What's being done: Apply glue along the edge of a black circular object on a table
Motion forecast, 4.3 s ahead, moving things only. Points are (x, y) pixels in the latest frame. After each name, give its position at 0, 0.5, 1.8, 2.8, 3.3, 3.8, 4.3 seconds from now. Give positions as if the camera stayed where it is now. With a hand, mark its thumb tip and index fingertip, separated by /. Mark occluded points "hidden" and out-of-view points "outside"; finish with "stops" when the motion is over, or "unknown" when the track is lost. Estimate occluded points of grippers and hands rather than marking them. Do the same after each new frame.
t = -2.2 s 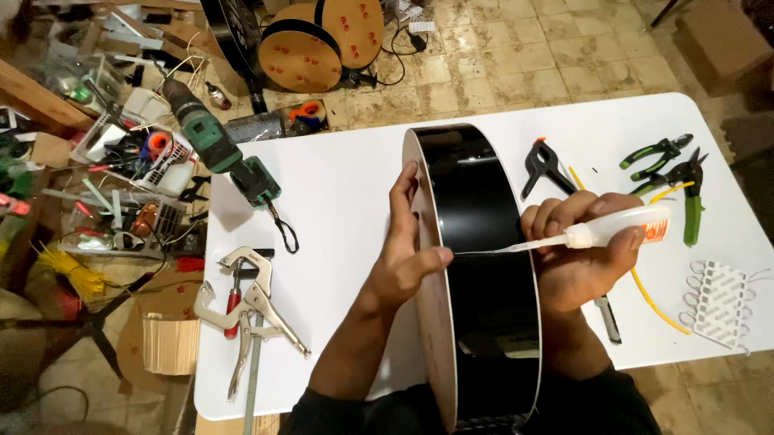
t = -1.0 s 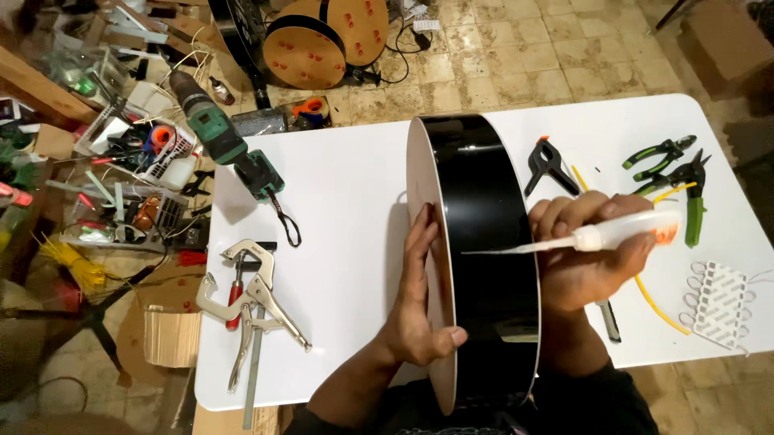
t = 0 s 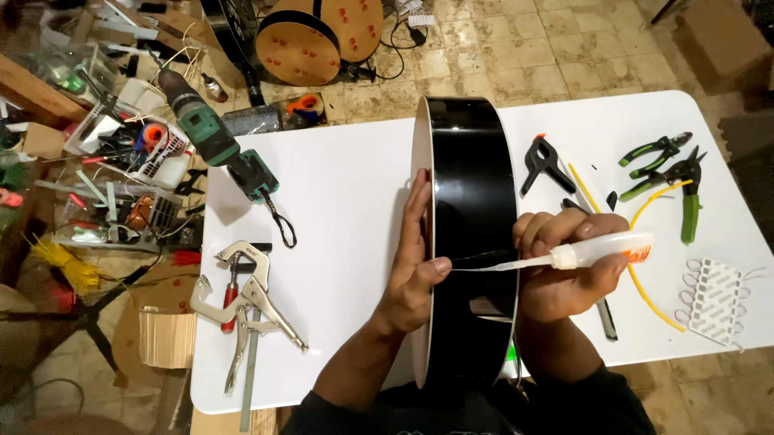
white glue bottle with orange label: (601, 251) (602, 236) (596, 227) (598, 226) (600, 219) (593, 223) (592, 221)
left hand: (443, 263)/(431, 183) (452, 306)/(427, 205) (448, 275)/(430, 199) (449, 275)/(434, 199) (448, 298)/(430, 210) (445, 293)/(430, 218) (443, 291)/(429, 219)
right hand: (619, 261)/(581, 239) (626, 246)/(590, 220) (609, 231)/(578, 216) (610, 229)/(578, 214) (613, 220)/(579, 207) (605, 225)/(572, 211) (603, 224)/(572, 212)

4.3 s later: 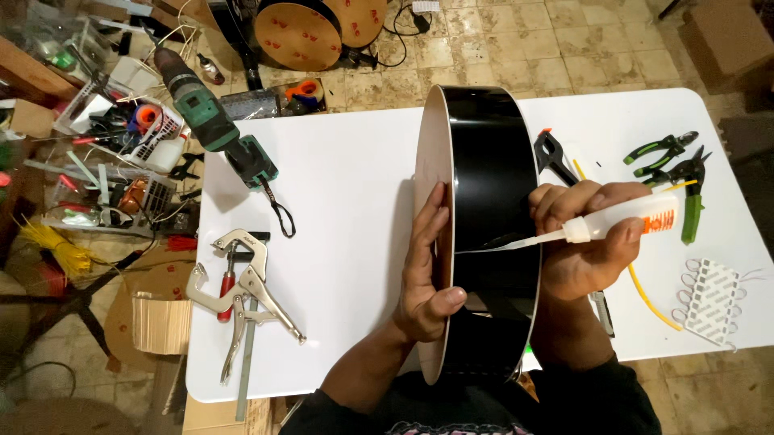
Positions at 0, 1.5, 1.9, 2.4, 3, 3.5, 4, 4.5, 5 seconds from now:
black round drum-shaped casing: (480, 234) (486, 242) (487, 246) (485, 245) (488, 245) (487, 246) (489, 264) (487, 255) (488, 245)
white glue bottle with orange label: (619, 220) (630, 223) (626, 227) (623, 229) (621, 214) (625, 286) (632, 246) (627, 241) (627, 219)
left hand: (459, 288)/(446, 213) (457, 288)/(457, 257) (454, 298)/(447, 260) (453, 198)/(439, 149) (466, 338)/(438, 215) (457, 303)/(439, 200) (474, 299)/(442, 191) (461, 289)/(445, 198) (463, 309)/(443, 196)
right hand: (633, 224)/(596, 210) (651, 230)/(604, 208) (645, 234)/(602, 213) (648, 236)/(610, 211) (641, 218)/(606, 196) (651, 301)/(616, 267) (656, 253)/(618, 227) (652, 248)/(613, 220) (648, 228)/(613, 199)

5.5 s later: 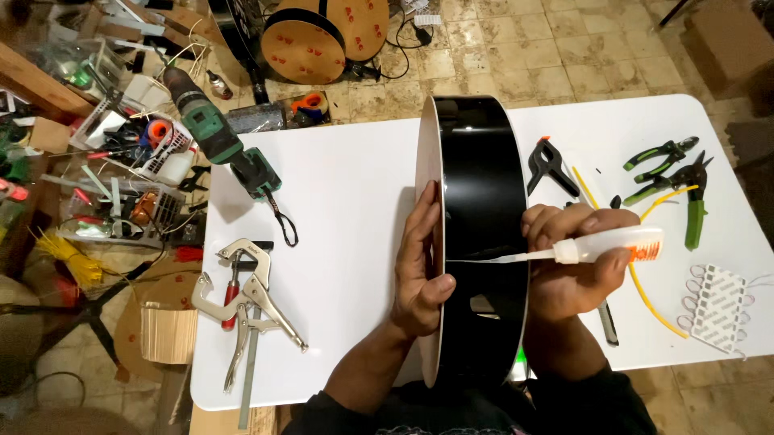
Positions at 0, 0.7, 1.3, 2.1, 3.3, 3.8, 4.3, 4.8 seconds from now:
left hand: (449, 277)/(438, 205) (435, 285)/(436, 206) (435, 294)/(437, 209) (449, 317)/(434, 214) (427, 302)/(435, 212) (449, 220)/(420, 129) (452, 270)/(418, 170) (445, 300)/(433, 192)
right hand: (622, 253)/(588, 233) (614, 246)/(585, 228) (618, 247)/(585, 228) (612, 248)/(581, 230) (626, 243)/(592, 221) (628, 262)/(608, 227) (636, 255)/(605, 225) (629, 241)/(599, 211)

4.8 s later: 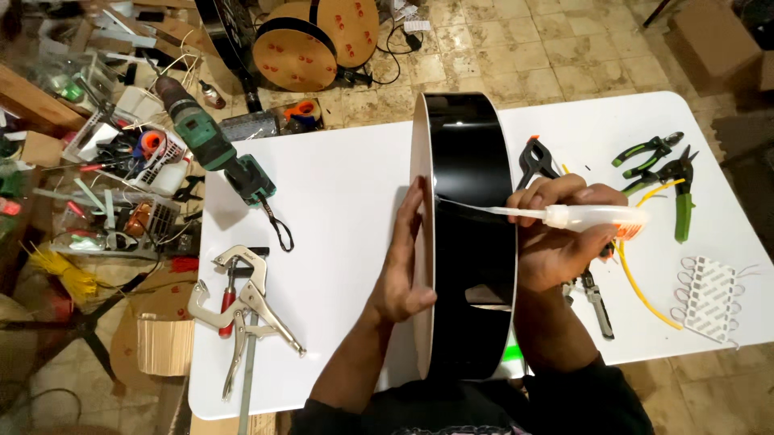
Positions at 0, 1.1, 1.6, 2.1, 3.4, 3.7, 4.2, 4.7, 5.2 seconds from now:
black round drum-shaped casing: (466, 236) (450, 229) (440, 225) (455, 219) (440, 221) stops
white glue bottle with orange label: (595, 220) (572, 254) (548, 243) (566, 237) (562, 222) (561, 221) (569, 218) (564, 211) (561, 227)
left hand: (435, 292)/(422, 189) (430, 277)/(410, 207) (407, 267)/(396, 206) (426, 276)/(412, 209) (420, 257)/(410, 199) (418, 258)/(409, 200) (416, 260)/(410, 205) (426, 278)/(409, 215) (427, 280)/(410, 218)
right hand: (609, 228)/(581, 201) (585, 263)/(561, 237) (553, 253)/(533, 227) (584, 250)/(554, 220) (565, 222)/(548, 212) (566, 222)/(549, 208) (571, 218)/(553, 206) (568, 211)/(549, 200) (564, 231)/(546, 216)

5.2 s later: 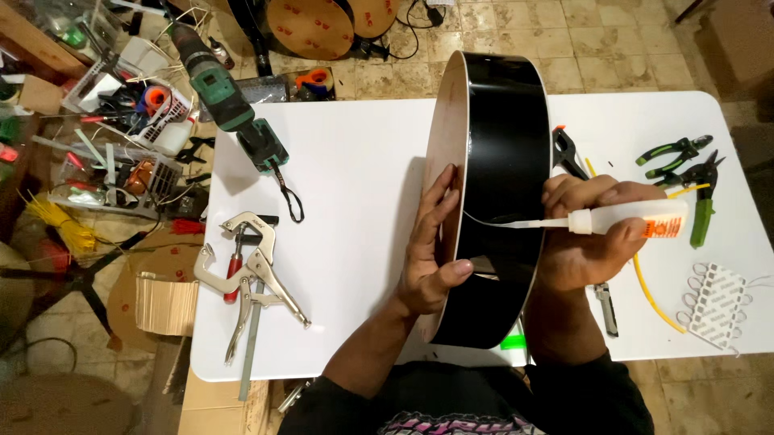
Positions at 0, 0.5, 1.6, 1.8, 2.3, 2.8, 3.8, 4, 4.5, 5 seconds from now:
black round drum-shaped casing: (489, 201) (491, 200) (496, 197) (497, 196) (505, 215) (515, 209) (514, 201) (512, 204) (509, 210) (504, 215)
white glue bottle with orange label: (628, 219) (623, 242) (632, 230) (629, 246) (665, 255) (675, 206) (669, 202) (670, 204) (677, 206) (673, 211)
left hand: (468, 264)/(458, 196) (468, 262)/(457, 196) (439, 314)/(453, 198) (464, 297)/(454, 199) (466, 288)/(464, 190) (470, 236)/(478, 156) (470, 231)/(480, 152) (460, 217)/(477, 145) (488, 231)/(457, 126) (481, 174)/(452, 96)
right hand: (634, 224)/(609, 206) (630, 247)/(606, 227) (644, 237)/(611, 218) (638, 253)/(612, 234) (690, 265)/(639, 241) (692, 207)/(653, 188) (681, 201)/(645, 185) (684, 206)/(650, 184) (696, 211)/(658, 190) (692, 218)/(656, 190)

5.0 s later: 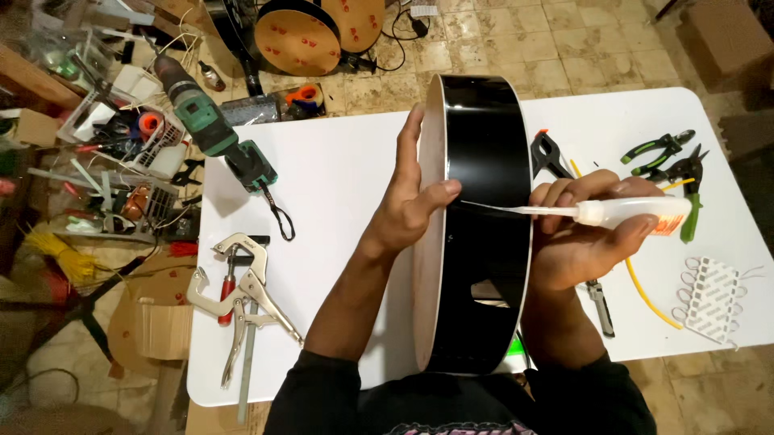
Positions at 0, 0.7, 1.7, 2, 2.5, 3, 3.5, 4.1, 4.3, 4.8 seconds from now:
black round drum-shaped casing: (475, 225) (481, 216) (486, 264) stops
white glue bottle with orange label: (633, 214) (638, 229) (625, 213) stops
left hand: (452, 185)/(420, 111) (457, 287)/(429, 184) (459, 267)/(430, 164) (464, 273)/(429, 171) (461, 280)/(429, 182) (459, 279)/(429, 183) (459, 280)/(430, 184) (459, 283)/(445, 201) (453, 274)/(444, 203) (453, 268)/(445, 199)
right hand: (649, 220)/(617, 194) (662, 246)/(618, 216) (648, 220)/(613, 196) (647, 224)/(610, 200) (639, 225)/(599, 209) (632, 219)/(597, 205) (634, 219)/(598, 205) (641, 221)/(601, 205) stops

